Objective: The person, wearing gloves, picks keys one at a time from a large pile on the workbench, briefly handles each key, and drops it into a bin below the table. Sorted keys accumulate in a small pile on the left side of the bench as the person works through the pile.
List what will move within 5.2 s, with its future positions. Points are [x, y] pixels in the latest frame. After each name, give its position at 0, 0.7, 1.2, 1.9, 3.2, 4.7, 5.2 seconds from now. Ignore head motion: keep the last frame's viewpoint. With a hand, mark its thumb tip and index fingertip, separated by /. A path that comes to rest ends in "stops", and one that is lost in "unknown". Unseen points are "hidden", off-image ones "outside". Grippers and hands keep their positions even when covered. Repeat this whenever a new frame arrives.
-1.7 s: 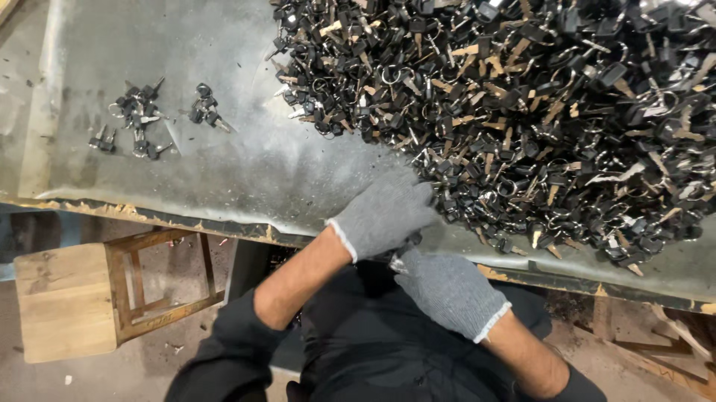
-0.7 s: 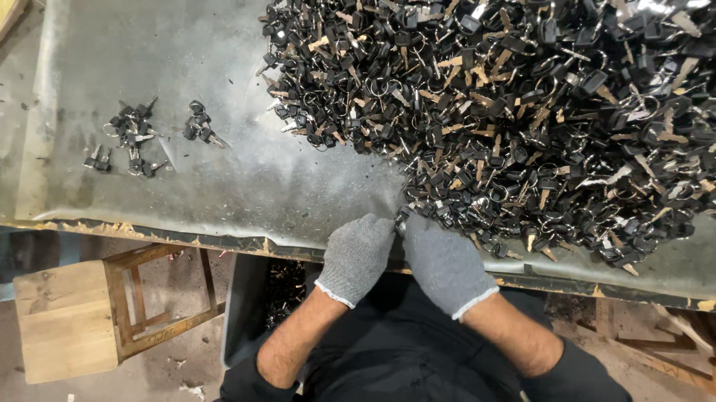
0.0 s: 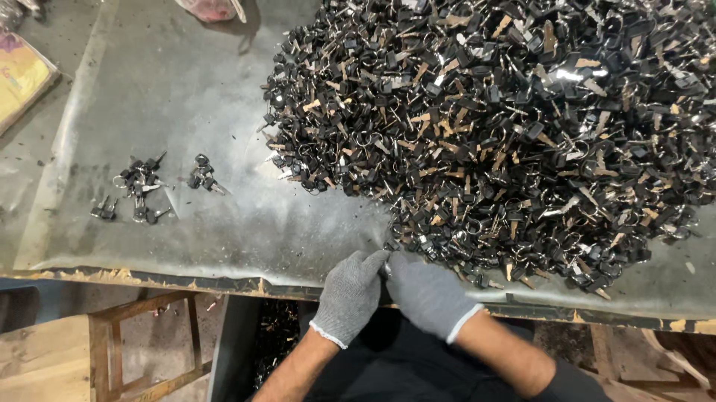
black-headed keys on a ring: [387, 255] [394, 262] [388, 260] [115, 228] stops
small metal lock cylinder: [386, 268] [397, 276] [398, 267] [413, 284] [399, 265] [398, 263] [394, 261]
left hand: [374, 274]/[385, 254] [380, 276]/[374, 277] [385, 277]/[377, 282] [406, 261]/[398, 250] [382, 266]/[386, 250] [381, 270]/[381, 265] [377, 267]/[381, 256]
right hand: [386, 294]/[397, 280] [411, 284]/[413, 270] [407, 284]/[415, 275] [413, 298]/[414, 275] [401, 278]/[413, 273] [404, 275]/[412, 260] [402, 271]/[408, 262]

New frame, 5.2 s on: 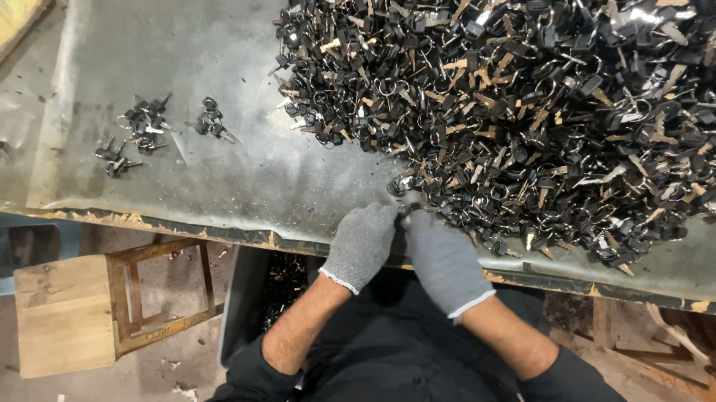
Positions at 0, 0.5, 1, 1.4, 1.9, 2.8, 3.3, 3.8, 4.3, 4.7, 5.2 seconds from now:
black-headed keys on a ring: [403, 212] [408, 213] [405, 214] [402, 212] [407, 214] [410, 213] [416, 220] [399, 210] [410, 212] [406, 216] [403, 204]
small metal lock cylinder: [406, 221] [410, 221] [413, 217] [404, 227] [413, 223] [414, 234] [415, 241] [426, 233] [418, 237] [411, 248] [412, 220]
left hand: [388, 226]/[394, 214] [392, 228]/[398, 212] [395, 226]/[397, 208] [389, 232]/[403, 209] [393, 230]/[392, 222] [400, 237]/[394, 234] [411, 224]/[426, 211] [399, 229]/[395, 199] [414, 224]/[401, 207] [413, 228]/[410, 210] [398, 224]/[398, 213]
right hand: [414, 232]/[421, 223] [413, 233]/[422, 218] [417, 235]/[427, 223] [407, 241]/[414, 230] [427, 237]/[433, 225] [426, 238]/[426, 190] [424, 255]/[430, 208] [428, 247]/[434, 226] [416, 250]/[416, 201] [420, 251]/[430, 200] [412, 239]/[420, 197]

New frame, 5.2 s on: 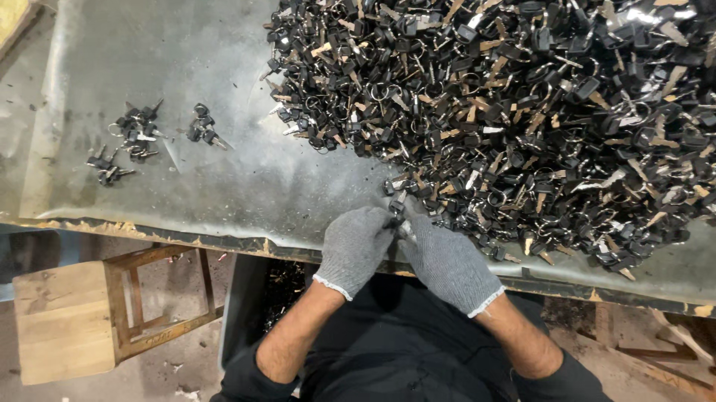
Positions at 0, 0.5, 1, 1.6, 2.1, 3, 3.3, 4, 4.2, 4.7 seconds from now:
black-headed keys on a ring: [396, 212] [403, 215] [396, 212] [400, 230] [399, 225] [139, 133] stops
black-headed keys on a ring: hidden hidden hidden hidden hidden [412, 209] [400, 217] [398, 221] [396, 209] [404, 211]
small metal lock cylinder: [405, 229] [405, 226] [408, 233] [411, 240] [406, 231] [423, 222] [410, 229] [412, 235] [402, 225] [404, 224]
left hand: [391, 233]/[391, 222] [388, 236]/[390, 225] [381, 234]/[389, 210] [390, 237]/[382, 235] [391, 241]/[380, 246] [401, 224]/[401, 219] [394, 232]/[391, 222] [393, 231]/[390, 220] [388, 230]/[389, 222] [388, 232]/[392, 210]
right hand: [405, 248]/[413, 205] [414, 240]/[418, 209] [411, 244]/[418, 228] [418, 258]/[426, 245] [415, 241]/[417, 203] [424, 251]/[428, 239] [405, 244]/[415, 224] [411, 247]/[417, 216] [405, 241]/[415, 202] [418, 241]/[420, 221]

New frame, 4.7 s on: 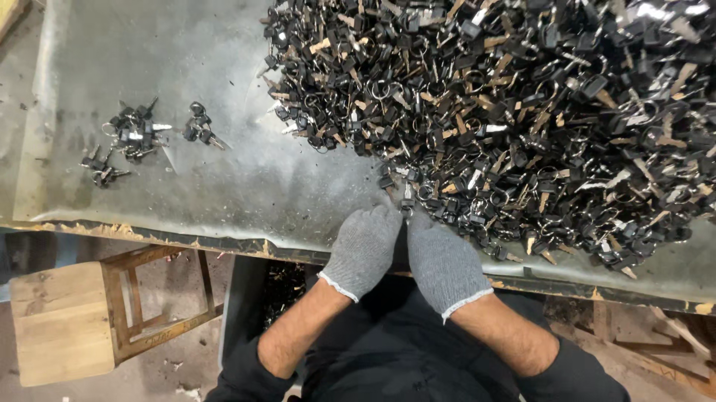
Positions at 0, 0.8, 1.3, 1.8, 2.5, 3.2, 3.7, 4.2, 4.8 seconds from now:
black-headed keys on a ring: [405, 209] [404, 208] [399, 211] [400, 220] [400, 222] [423, 217] [398, 216] stops
small metal lock cylinder: [405, 223] [408, 222] [406, 221] [408, 238] [406, 249] [425, 232] [399, 226] stops
left hand: [388, 231]/[393, 208] [391, 230]/[392, 209] [383, 233]/[388, 205] [387, 236]/[393, 212] [384, 218]/[393, 199] [414, 224]/[418, 206] [384, 231]/[390, 222] stops
right hand: [419, 239]/[421, 219] [414, 236]/[425, 231] [406, 234]/[416, 222] [424, 247]/[427, 240] [407, 264]/[411, 239] [425, 252]/[442, 239] [407, 239]/[414, 232] [410, 237]/[415, 208] [409, 236]/[418, 205]

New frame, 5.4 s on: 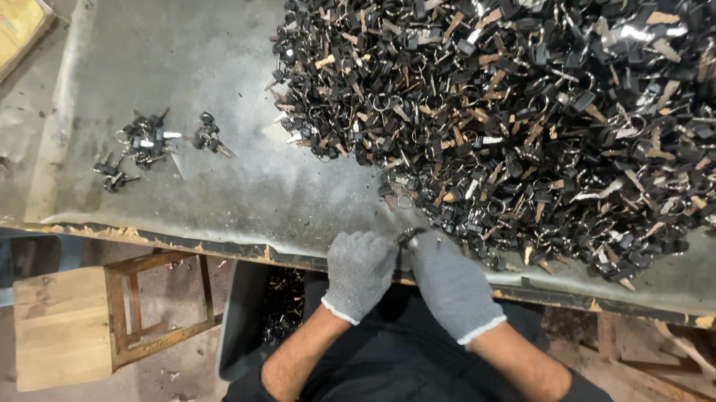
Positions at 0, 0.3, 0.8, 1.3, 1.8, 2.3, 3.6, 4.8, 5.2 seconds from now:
black-headed keys on a ring: [407, 236] [302, 206] [141, 168] stops
black-headed keys on a ring: hidden hidden [410, 227] [395, 217] [396, 217] [397, 218] [401, 232] [412, 220] [395, 224]
small metal lock cylinder: [412, 243] [413, 238] [405, 236] [397, 235] [403, 234] [410, 233] [406, 247] [413, 235] [399, 227]
left hand: [393, 250]/[388, 252] [343, 218]/[330, 211] [407, 238]/[415, 230] [385, 239]/[387, 229] [387, 234]/[386, 231] [390, 239]/[384, 231] [386, 248]/[381, 245] [398, 231]/[408, 213] [390, 239]/[390, 231]
right hand: [418, 252]/[426, 243] [409, 254]/[415, 216] [424, 260]/[430, 248] [398, 244]/[406, 218] [415, 238]/[412, 217] [407, 243]/[406, 198] [417, 258]/[421, 247] [411, 258]/[420, 246] [402, 241]/[416, 230]

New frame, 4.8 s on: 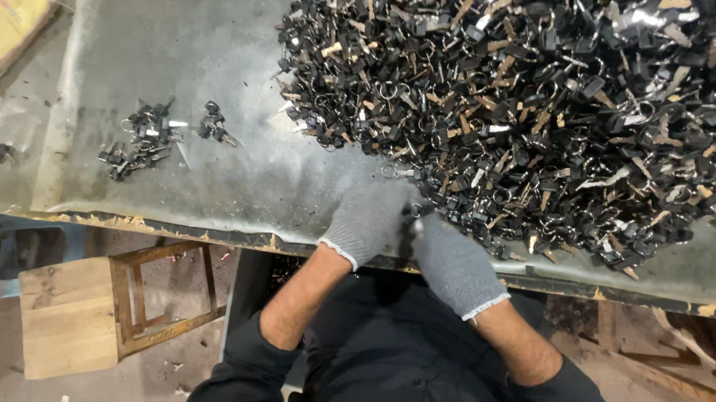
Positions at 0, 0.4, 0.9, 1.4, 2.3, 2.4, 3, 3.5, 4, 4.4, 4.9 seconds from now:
black-headed keys on a ring: [416, 210] [399, 214] [411, 216] [411, 217] [187, 151] stops
small metal lock cylinder: [417, 226] [404, 217] [412, 226] [417, 224] [424, 222] [425, 221] [417, 226] [419, 226] [421, 225] [414, 230] [415, 227]
left hand: [403, 221]/[413, 203] [394, 229]/[395, 221] [398, 229]/[397, 223] [396, 231]/[396, 219] [418, 223]/[420, 207] [408, 222]/[412, 209] [396, 230]/[396, 220] [389, 219]/[389, 209] [394, 231]/[391, 221] [391, 235]/[394, 220] [390, 235]/[394, 216]
right hand: [415, 248]/[424, 236] [406, 232]/[420, 220] [419, 237]/[428, 232] [417, 242]/[428, 232] [418, 255]/[425, 245] [424, 248]/[428, 239] [416, 240]/[423, 211] [431, 233]/[432, 217] [421, 239]/[430, 220] [421, 248]/[425, 230] [418, 243]/[425, 231]

